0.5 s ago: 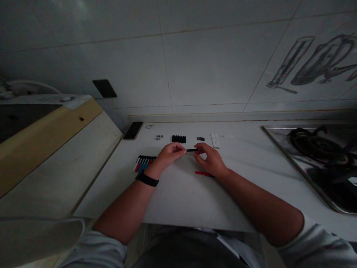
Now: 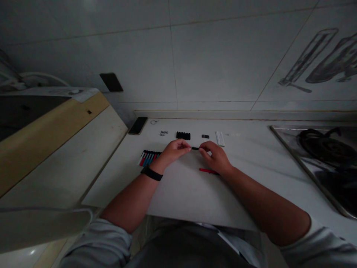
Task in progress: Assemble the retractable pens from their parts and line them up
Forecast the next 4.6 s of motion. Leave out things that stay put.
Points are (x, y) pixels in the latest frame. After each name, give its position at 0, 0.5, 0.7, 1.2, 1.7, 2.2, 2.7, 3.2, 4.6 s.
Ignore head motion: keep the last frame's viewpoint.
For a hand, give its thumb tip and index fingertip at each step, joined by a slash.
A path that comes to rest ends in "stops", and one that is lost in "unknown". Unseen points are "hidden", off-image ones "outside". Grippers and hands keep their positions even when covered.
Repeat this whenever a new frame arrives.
right hand: (201, 150)/(200, 150) (200, 152)/(199, 148) (200, 152)/(199, 148) (201, 152)/(199, 150) (206, 144)/(205, 137) (213, 142)/(210, 136) (215, 142)/(211, 141) (211, 141)/(209, 141) (229, 136)/(226, 135)

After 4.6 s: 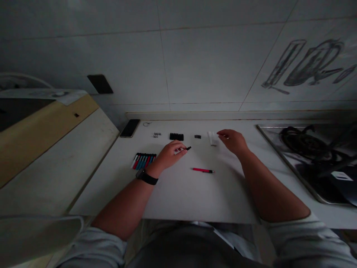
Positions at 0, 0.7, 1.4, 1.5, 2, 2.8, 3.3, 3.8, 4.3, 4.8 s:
black pen grip with metal tip: (188, 148) (187, 149) (188, 149) (188, 149) (187, 150) (185, 151) (188, 151) (187, 150) (183, 146) (181, 142)
red pen barrel: (202, 170) (202, 170) (202, 170) (202, 170) (202, 170) (202, 170) (202, 170) (202, 170) (201, 170) (206, 143)
thin white ink refill: hidden (218, 145) (213, 154) (211, 155) (205, 155) (195, 151) (194, 151) (194, 150) (191, 144) (189, 141)
left hand: (186, 151)/(186, 152) (186, 151)/(185, 152) (186, 151)/(186, 152) (186, 151)/(186, 152) (185, 152)/(185, 152) (184, 154)/(183, 152) (187, 154)/(185, 153) (186, 153)/(185, 151) (183, 149)/(182, 147) (180, 145)/(180, 143)
right hand: (220, 136)/(217, 134) (221, 145)/(218, 145) (214, 154)/(212, 154) (209, 156)/(208, 156) (210, 152)/(209, 154) (201, 150)/(198, 151) (195, 153)/(192, 148) (197, 151)/(196, 152) (199, 173)/(200, 170) (202, 143)/(202, 143)

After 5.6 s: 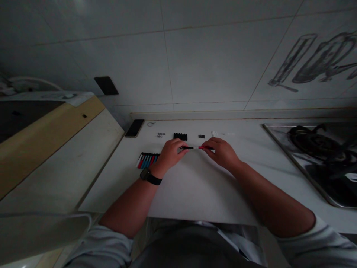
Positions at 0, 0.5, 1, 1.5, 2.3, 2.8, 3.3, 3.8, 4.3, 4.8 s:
red pen barrel: (206, 148) (203, 151) (203, 152) (203, 152) (202, 152) (203, 152) (202, 152) (203, 152) (202, 152) (200, 144)
right hand: (204, 148)/(202, 149) (200, 151)/(198, 151) (199, 152)/(197, 152) (199, 153)/(197, 152) (200, 152)/(198, 152) (200, 153)/(197, 152) (200, 152)/(198, 152) (199, 153)/(197, 152) (199, 154)/(197, 153) (203, 148)/(203, 140)

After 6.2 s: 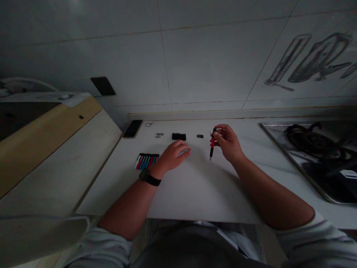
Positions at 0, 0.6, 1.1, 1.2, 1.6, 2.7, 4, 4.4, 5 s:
black pen grip with metal tip: (211, 153) (236, 141) (278, 148) (277, 148) (272, 151) (274, 153) stops
red pen barrel: (213, 139) (240, 127) (270, 138) (270, 139) (266, 141) stops
red pen barrel: hidden hidden hidden hidden hidden hidden (155, 163) (163, 162) (189, 157)
right hand: (213, 133)/(216, 129) (238, 119)/(240, 116) (263, 134)/(262, 132) (263, 135)/(263, 133) (262, 139)/(263, 137) (266, 136)/(266, 135) (203, 156)/(200, 158) (202, 157)/(199, 158) (195, 162)/(193, 159)

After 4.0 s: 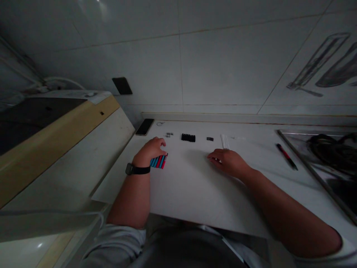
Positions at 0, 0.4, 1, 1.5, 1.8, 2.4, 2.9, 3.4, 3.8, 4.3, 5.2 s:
red pen barrel: (163, 162) (171, 161) (197, 159) (199, 152) (197, 150) (196, 154) (196, 153) (199, 155) (201, 156) (213, 147) (212, 176)
left hand: (165, 154)/(165, 147) (176, 157)/(171, 156) (198, 163)/(200, 161) (201, 154)/(198, 153) (198, 150)/(195, 149) (197, 155)/(197, 153) (197, 155)/(197, 154) (200, 157)/(200, 156) (201, 158)/(202, 158) (196, 149)/(196, 147) (170, 142)/(169, 135)
right hand: (212, 160)/(208, 161) (211, 160)/(208, 161) (203, 164)/(201, 161) (205, 160)/(203, 160) (211, 152)/(210, 151) (246, 140)/(244, 137) (242, 133)/(241, 132) (207, 154)/(207, 154) (205, 156)/(204, 153) (215, 148)/(215, 145) (210, 167)/(210, 167)

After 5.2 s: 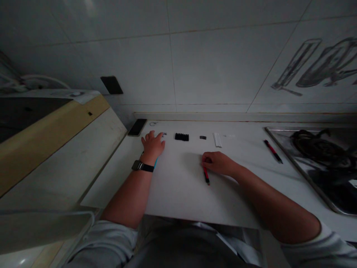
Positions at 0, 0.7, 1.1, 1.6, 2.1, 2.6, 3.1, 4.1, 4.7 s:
small silver pen tip: hidden hidden (166, 142) (176, 143) (177, 143) (184, 143) (187, 145) (189, 147) (189, 148)
black pen grip: (188, 138) (188, 138) (188, 138) (188, 138) (190, 138) (198, 143) (197, 146) stops
left hand: (163, 142)/(162, 134) (167, 145)/(167, 143) (166, 144)/(166, 144) (176, 145)/(178, 144) (178, 145)/(179, 144) (182, 145)/(183, 143) (186, 147)/(186, 145) (189, 149)/(188, 148) (189, 150)/(188, 149)
right hand: (203, 164)/(203, 165) (204, 151)/(202, 152) (204, 151)/(201, 151) (194, 141)/(190, 137) (193, 138)/(190, 138) (200, 145)/(198, 144) (199, 149)/(199, 146) (200, 150)/(197, 149) (199, 150)/(197, 149)

